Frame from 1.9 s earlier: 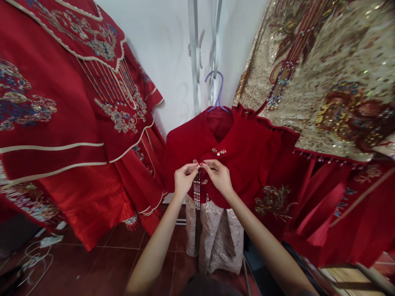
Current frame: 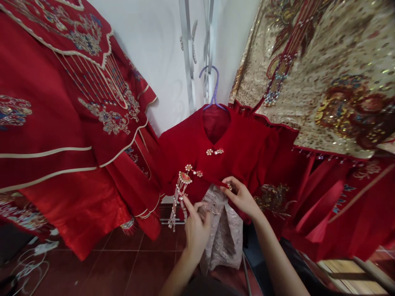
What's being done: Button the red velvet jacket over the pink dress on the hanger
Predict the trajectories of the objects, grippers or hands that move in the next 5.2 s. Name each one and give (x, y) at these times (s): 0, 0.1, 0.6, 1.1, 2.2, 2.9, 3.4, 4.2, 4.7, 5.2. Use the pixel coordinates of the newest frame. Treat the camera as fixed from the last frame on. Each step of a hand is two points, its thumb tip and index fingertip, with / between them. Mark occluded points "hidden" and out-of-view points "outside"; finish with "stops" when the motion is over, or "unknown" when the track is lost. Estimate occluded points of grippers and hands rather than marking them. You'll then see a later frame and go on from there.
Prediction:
left hand: (208, 210)/(185, 193) (202, 210)/(179, 195) (206, 197)/(184, 187) (200, 189)/(189, 184) (203, 193)/(200, 191) (196, 193)/(195, 190) (203, 193)/(203, 189) (202, 195)/(202, 194) (204, 194)/(202, 194) (193, 169)/(192, 167)
right hand: (222, 186)/(222, 184) (221, 188)/(222, 186) (221, 200)/(220, 193) (220, 197)/(213, 196) (206, 190)/(204, 187) (220, 186)/(217, 183) (210, 192)/(209, 189) (208, 193)/(210, 193) (208, 193)/(210, 193) (212, 204)/(213, 201)

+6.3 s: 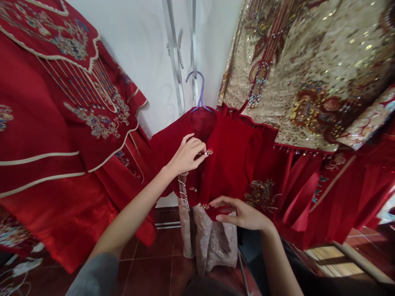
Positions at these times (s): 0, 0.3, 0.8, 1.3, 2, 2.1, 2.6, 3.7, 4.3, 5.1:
red velvet jacket: (209, 163) (207, 161) (203, 142) (151, 165) (149, 180) (157, 181) (170, 182) (172, 214) (194, 200) (183, 200)
pink sleeveless dress: (211, 238) (211, 238) (211, 238) (207, 206) (207, 206) (208, 207) (211, 208) (226, 232) (246, 225) (229, 214)
left hand: (207, 155)/(205, 154) (200, 148)/(204, 146) (162, 138)/(160, 136) (157, 130)/(155, 129) (153, 145)/(152, 147) (162, 139)/(163, 139) (163, 135)/(165, 134) (185, 167)/(194, 170) (194, 162)/(195, 164) (177, 155)/(177, 154)
right hand: (217, 219)/(211, 207) (214, 181)/(211, 175) (219, 142)/(238, 128) (230, 129)/(241, 135) (233, 129)/(240, 134) (234, 129)/(241, 134) (243, 128)/(239, 129) (261, 157)/(255, 158) (304, 131)/(300, 130) (243, 123)/(242, 125)

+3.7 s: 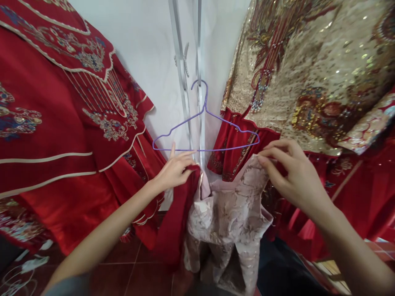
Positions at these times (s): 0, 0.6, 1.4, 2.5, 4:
red velvet jacket: (176, 214) (197, 201) (186, 200) (161, 182) (164, 180)
pink sleeveless dress: (227, 230) (246, 223) (230, 212) (216, 202) (210, 203)
left hand: (189, 169)/(198, 172) (198, 164)/(199, 166) (182, 157)/(182, 156) (157, 142)/(158, 142) (173, 129)/(172, 130)
right hand: (261, 160)/(256, 161) (306, 135)/(303, 134) (245, 127)/(245, 129) (250, 119)/(255, 122) (240, 124)/(244, 132)

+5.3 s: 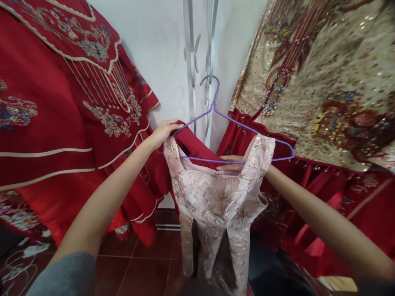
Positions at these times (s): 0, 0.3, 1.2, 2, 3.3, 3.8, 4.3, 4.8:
red velvet jacket: (191, 148) (201, 145) (214, 142) (216, 146) (219, 148) (220, 166) (215, 170) (214, 170)
pink sleeveless dress: (216, 215) (209, 260) stops
left hand: (184, 126)/(185, 127) (185, 125)/(186, 126) (154, 125)/(159, 120) (183, 141)/(182, 140) (187, 144)/(183, 145) (185, 144)/(182, 143) (203, 162)/(196, 155) (206, 159)/(205, 157)

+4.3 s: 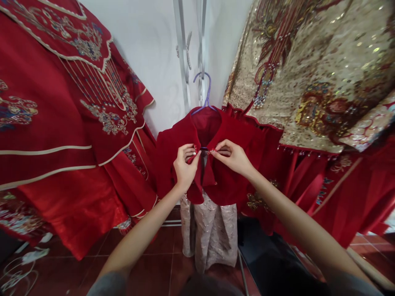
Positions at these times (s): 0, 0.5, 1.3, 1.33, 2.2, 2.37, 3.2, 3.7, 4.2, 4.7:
left hand: (200, 153)/(193, 148) (203, 151)/(201, 149) (207, 152)/(208, 151) (208, 152)/(208, 151) (209, 151)/(211, 150) (205, 150)/(209, 150) (184, 159)/(197, 166) (189, 170)/(190, 170) (189, 169)/(184, 164) (187, 168)/(185, 162)
right hand: (213, 153)/(217, 151) (209, 151)/(214, 147) (209, 149)/(213, 146) (209, 150)/(214, 146) (207, 153)/(214, 138) (201, 172)/(214, 145) (192, 182)/(190, 171) (194, 174)/(198, 169) (196, 172)/(197, 169) (193, 165)/(193, 164)

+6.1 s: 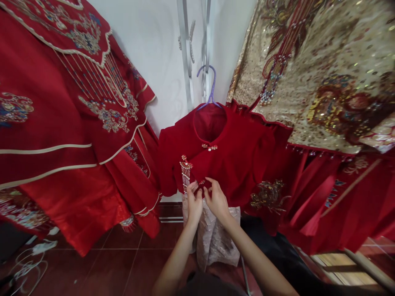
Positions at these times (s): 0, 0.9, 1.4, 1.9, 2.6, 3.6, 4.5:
right hand: (208, 188)/(206, 179) (210, 193)/(212, 185) (211, 192)/(206, 189) (206, 185)/(204, 182) (205, 185)/(202, 182) (207, 189)/(206, 180) (204, 187)/(204, 185)

